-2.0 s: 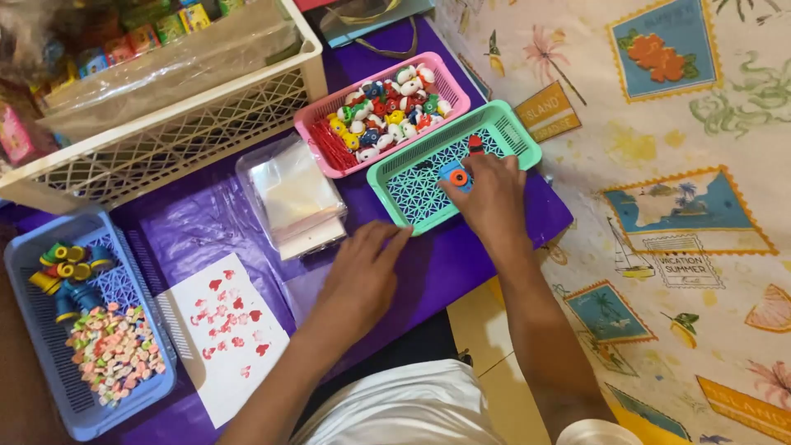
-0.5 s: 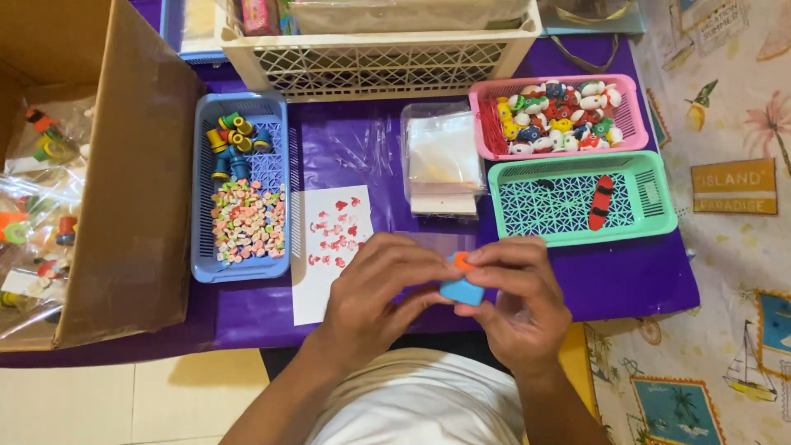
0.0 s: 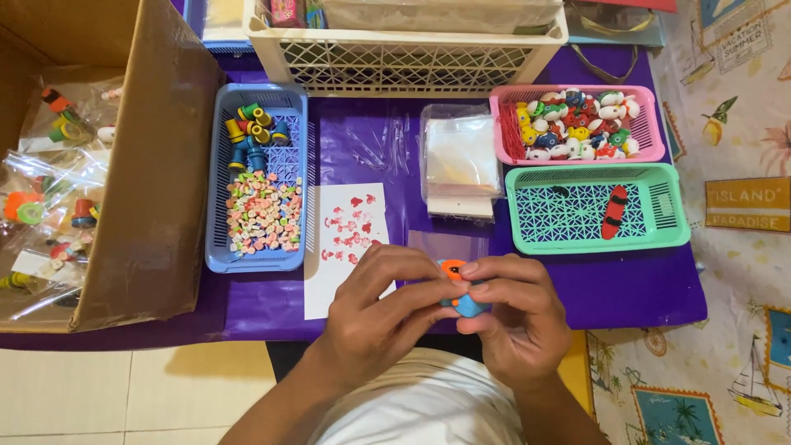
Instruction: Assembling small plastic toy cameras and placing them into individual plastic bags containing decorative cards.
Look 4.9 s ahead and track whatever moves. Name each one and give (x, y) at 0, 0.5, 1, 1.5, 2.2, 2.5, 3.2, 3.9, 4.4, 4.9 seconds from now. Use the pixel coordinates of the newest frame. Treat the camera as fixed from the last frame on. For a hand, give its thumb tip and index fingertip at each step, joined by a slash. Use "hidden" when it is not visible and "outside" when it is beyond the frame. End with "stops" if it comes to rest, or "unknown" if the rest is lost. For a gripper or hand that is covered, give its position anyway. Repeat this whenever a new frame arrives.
blue toy camera with orange lens: (461, 292) (469, 287) (463, 299) (466, 287) (460, 291) (460, 290) (387, 262) (360, 277) (385, 275) (388, 255)
left hand: (455, 303)/(460, 285) (462, 302)/(468, 283) (439, 303)/(452, 286) (451, 292)/(457, 280) (453, 306)/(450, 284) (448, 295)/(451, 284) (375, 266)/(383, 243) (359, 295)/(335, 268) (373, 289)/(362, 264) (385, 282)/(369, 227)
right hand: (467, 322)/(479, 293) (491, 315)/(497, 291) (471, 317)/(477, 296) (483, 305)/(488, 288) (480, 310)/(478, 287) (475, 309)/(479, 290) (390, 290)/(400, 251) (375, 292)/(385, 264) (401, 291)/(410, 266) (408, 272)/(410, 287)

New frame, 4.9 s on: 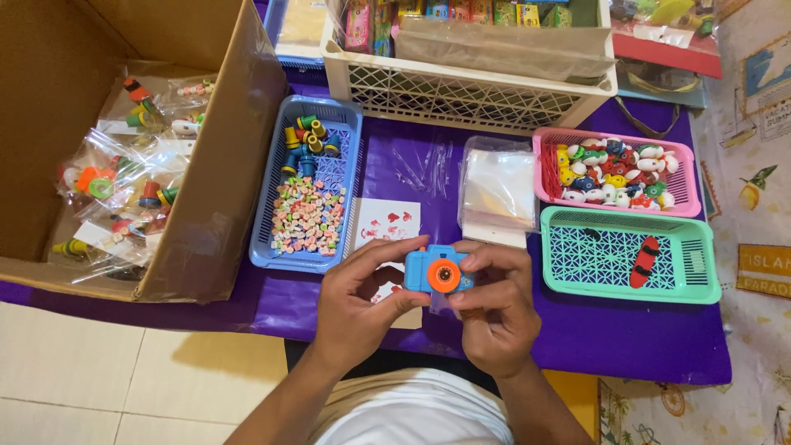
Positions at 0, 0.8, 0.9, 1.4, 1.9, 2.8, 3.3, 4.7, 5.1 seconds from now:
blue toy camera with orange lens: (439, 271) (453, 281) (453, 281) (456, 279) (457, 276) (469, 284) (471, 275) (460, 290) (462, 292)
left hand: (433, 296)/(423, 242) (448, 305)/(443, 255) (449, 305)/(443, 255) (446, 303)/(445, 254) (439, 284)/(445, 250) (458, 301)/(459, 261) (456, 294)/(454, 258) (447, 287)/(458, 250) (458, 315)/(457, 254)
right hand: (455, 289)/(457, 303) (458, 305)/(472, 279) (460, 301)/(471, 275) (464, 303)/(474, 272) (476, 286)/(475, 258) (509, 269)/(490, 275) (500, 282)/(479, 274) (458, 322)/(489, 278) (464, 319)/(492, 277)

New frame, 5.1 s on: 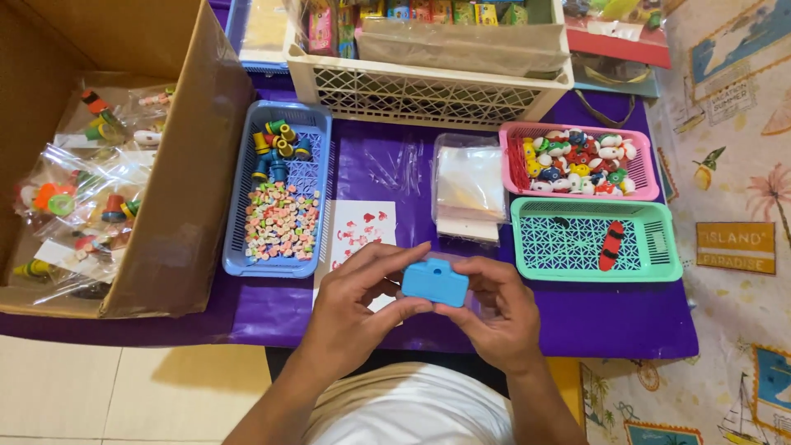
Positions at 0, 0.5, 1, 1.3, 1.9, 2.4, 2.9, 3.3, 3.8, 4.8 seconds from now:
blue toy camera with orange lens: (435, 283) (436, 289) (441, 282) (445, 289) (428, 274) (435, 280) (434, 271) (436, 289) (433, 302) (437, 282)
left hand: (431, 305)/(426, 246) (428, 306)/(426, 263) (424, 295)/(420, 270) (416, 287)/(425, 279) (418, 280)/(413, 260) (426, 287)/(417, 268) (425, 294)/(416, 249) (438, 306)/(433, 278) (421, 302)/(434, 289) (412, 298)/(399, 266)
right hand: (440, 310)/(464, 267) (443, 314)/(465, 273) (453, 287)/(460, 265) (456, 305)/(462, 277) (446, 287)/(444, 249) (451, 285)/(448, 266) (473, 277)/(444, 247) (432, 290)/(428, 268) (435, 305)/(438, 280) (451, 301)/(470, 265)

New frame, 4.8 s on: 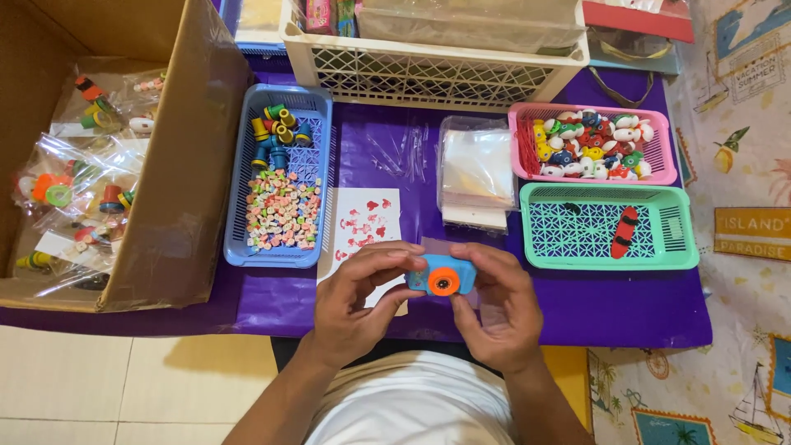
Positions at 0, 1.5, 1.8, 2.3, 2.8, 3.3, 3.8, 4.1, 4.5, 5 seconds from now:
blue toy camera with orange lens: (441, 276) (433, 263) (435, 263) (417, 275) (418, 260) (425, 266) (428, 257) (429, 252) (423, 260) (417, 261)
left hand: (415, 292)/(401, 260) (411, 259)/(413, 234) (413, 265)/(413, 244) (409, 281)/(413, 266) (408, 266)/(410, 235) (421, 270)/(419, 240) (420, 273)/(411, 239) (417, 271)/(403, 226) (422, 279)/(414, 230) (421, 273)/(424, 240)
right hand: (456, 295)/(477, 257) (446, 284)/(458, 261) (455, 270)/(458, 247) (438, 286)/(442, 271) (438, 284)/(441, 275) (448, 260)/(448, 251) (443, 272)/(448, 260) (446, 271)/(457, 236) (443, 270)/(449, 240) (435, 274)/(443, 242)

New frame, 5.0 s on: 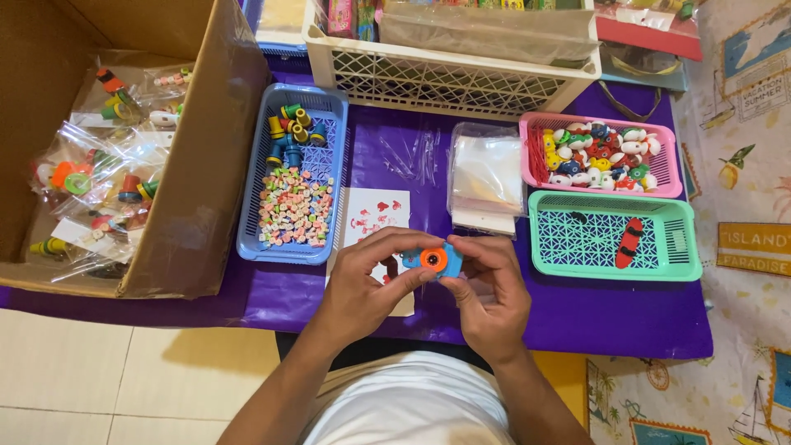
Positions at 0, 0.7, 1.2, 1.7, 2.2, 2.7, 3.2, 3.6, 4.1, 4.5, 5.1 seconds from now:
blue toy camera with orange lens: (433, 260) (424, 265) (415, 266) (422, 258) (439, 272) (475, 273) (517, 289) (522, 291) (521, 284) (517, 283) (512, 293)
small clear plastic bag: (450, 247) (450, 247) (450, 247) (450, 247) (450, 247) (450, 247) (450, 247) (485, 272) stops
left hand: (436, 272)/(441, 239) (393, 272)/(400, 235) (401, 276)/(409, 250) (408, 268)/(409, 241) (416, 267)/(423, 244) (453, 275)/(451, 266) (477, 290)/(478, 268) (481, 293)/(481, 277) (473, 293)/(473, 278) (474, 287)/(471, 283) (477, 295)/(475, 289)
right hand: (449, 273)/(458, 242) (443, 281)/(451, 253) (431, 280)/(436, 256) (446, 261)/(439, 236) (460, 272)/(454, 253) (498, 265)/(497, 238) (529, 279)/(526, 267) (533, 289)/(527, 269) (539, 282)/(531, 262) (535, 276)/(526, 258) (526, 283)/(513, 269)

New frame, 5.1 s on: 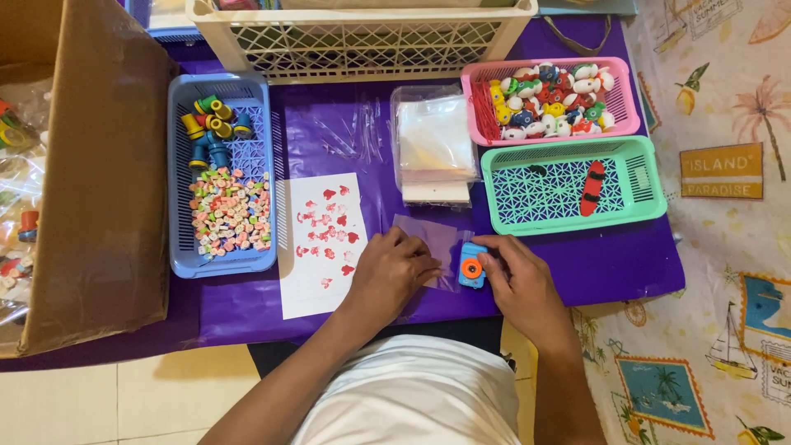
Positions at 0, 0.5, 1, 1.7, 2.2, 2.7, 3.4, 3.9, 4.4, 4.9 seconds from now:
blue toy camera with orange lens: (472, 266) (472, 285) (474, 287) (461, 260) (455, 258) (455, 258) (455, 256) (444, 262) (431, 259) (426, 258)
small clear plastic bag: (430, 248) (437, 249) (436, 244) (432, 240) (430, 240) (428, 239) (431, 234) (426, 237) (419, 233) (419, 233)
left hand: (440, 272)/(437, 266) (448, 280)/(442, 256) (443, 261)/(439, 257) (440, 258)/(439, 254) (441, 265)/(442, 258) (435, 267)/(438, 259) (438, 260)/(440, 246) (442, 265)/(440, 245) (446, 273)/(438, 237) (430, 280)/(433, 234)
right hand: (485, 253)/(471, 240) (481, 265)/(457, 256) (483, 267)/(458, 263) (478, 253)/(485, 254) (470, 251)/(479, 251) (461, 267)/(473, 240) (458, 268)/(474, 246) (455, 270)/(452, 240) (451, 269)/(452, 256) (450, 261)/(448, 251)

